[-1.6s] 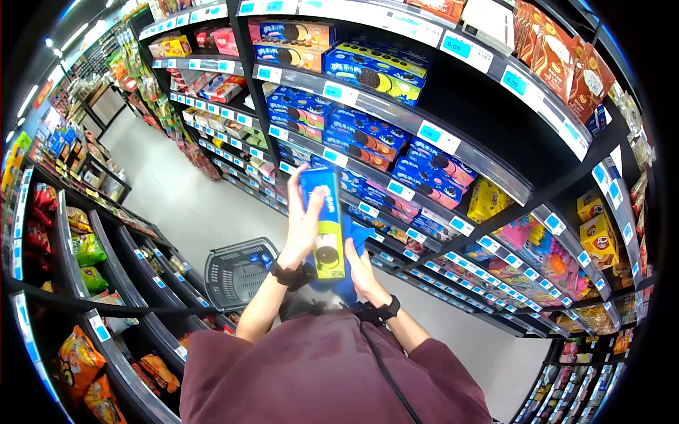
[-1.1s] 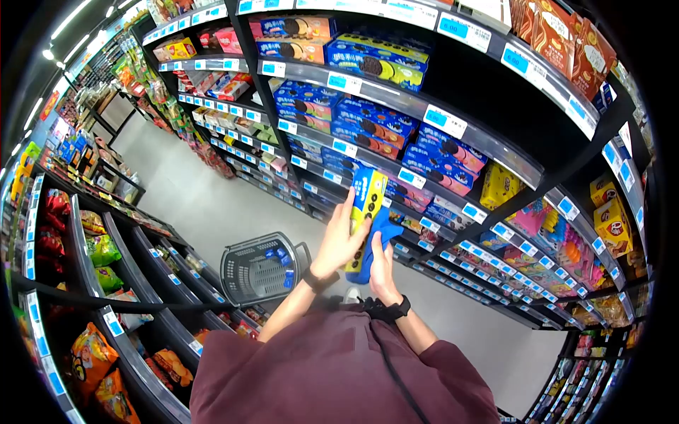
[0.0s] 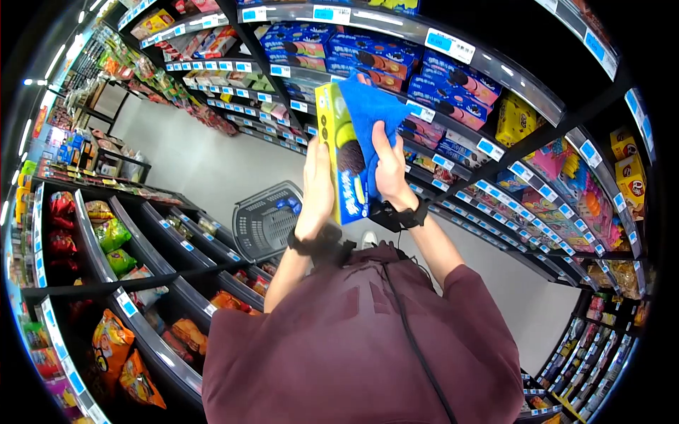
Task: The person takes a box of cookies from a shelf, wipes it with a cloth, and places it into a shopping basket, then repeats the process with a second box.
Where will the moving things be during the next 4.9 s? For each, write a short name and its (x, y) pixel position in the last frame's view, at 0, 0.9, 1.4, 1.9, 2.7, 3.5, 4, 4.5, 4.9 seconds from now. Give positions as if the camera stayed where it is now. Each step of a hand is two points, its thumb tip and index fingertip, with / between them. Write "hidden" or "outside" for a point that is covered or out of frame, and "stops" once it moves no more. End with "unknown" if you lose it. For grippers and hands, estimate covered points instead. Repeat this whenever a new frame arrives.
blue and yellow-green Oreo box: (344, 154) (368, 161) (343, 157) (353, 147) (284, 119) (322, 99) (311, 65) (313, 70) (299, 78)
blue cloth: (375, 122) (398, 133) (372, 160) (388, 129) (349, 189) (382, 166) (377, 165) (377, 164) (341, 163)
left hand: (321, 145)/(325, 126) (366, 161)/(336, 118) (333, 135)/(325, 120) (348, 126)/(340, 103) (254, 99)/(259, 92) (280, 115)/(240, 68) (312, 70)/(305, 58) (305, 72)/(301, 58) (309, 101)/(298, 72)
right hand: (377, 122)/(361, 95) (404, 129)/(379, 119) (382, 137)/(361, 127) (385, 123)/(366, 114) (358, 148)/(345, 140) (397, 119)/(378, 118) (403, 94)/(382, 103) (389, 108)/(379, 103) (327, 124)/(335, 106)

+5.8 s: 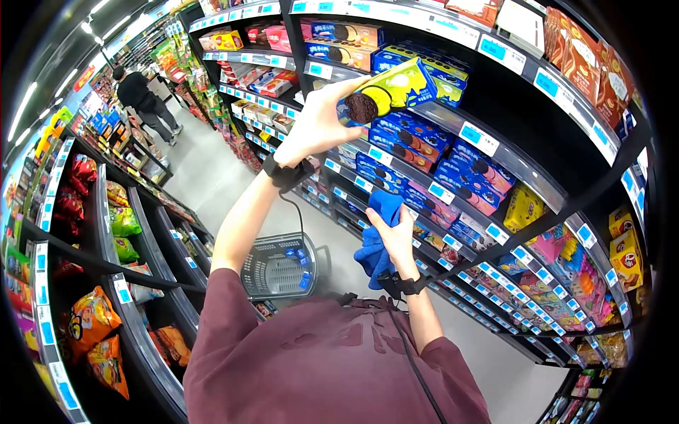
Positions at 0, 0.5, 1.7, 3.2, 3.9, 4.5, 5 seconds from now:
blue and yellow-green Oreo box: (377, 100) (398, 74) (424, 54) stops
blue cloth: (379, 235) (393, 253) (405, 263) (343, 236) (338, 248) (337, 234) (327, 206)
left hand: (361, 125)/(370, 76) (372, 86)/(398, 51) (413, 56)/(436, 39) (328, 212)/(328, 205) (345, 197)/(346, 189) (339, 189)/(339, 182) (325, 167)/(329, 161)
right hand: (371, 210)/(380, 202) (388, 231)/(390, 228) (402, 242)/(403, 239) (372, 222)/(361, 226) (354, 247)/(347, 243) (335, 241)/(336, 230) (364, 200)/(345, 197)

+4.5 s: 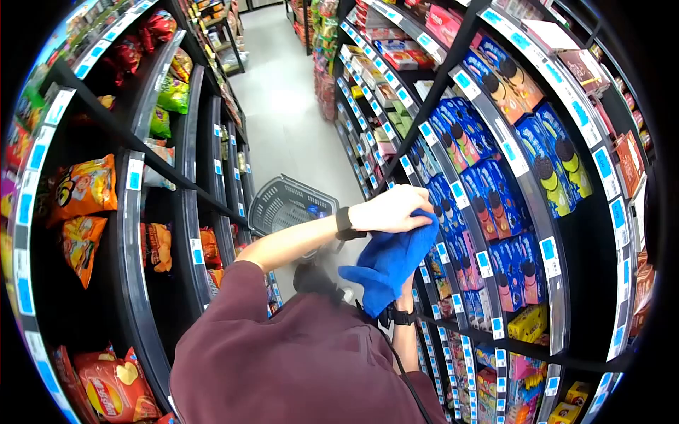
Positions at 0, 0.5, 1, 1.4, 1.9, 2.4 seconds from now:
blue cloth: (395, 258) (397, 218) (371, 220) (372, 232) (358, 267) (341, 287)
left hand: (428, 222)/(430, 213) (427, 190)/(433, 185) (376, 183)/(376, 183) (338, 198)/(341, 202) (298, 213)/(295, 211) (317, 210)/(307, 205)
right hand: (389, 263)/(391, 247) (428, 231)/(412, 215) (402, 223)/(393, 217) (387, 223)/(381, 222) (363, 260)/(363, 265) (347, 282)/(349, 288)

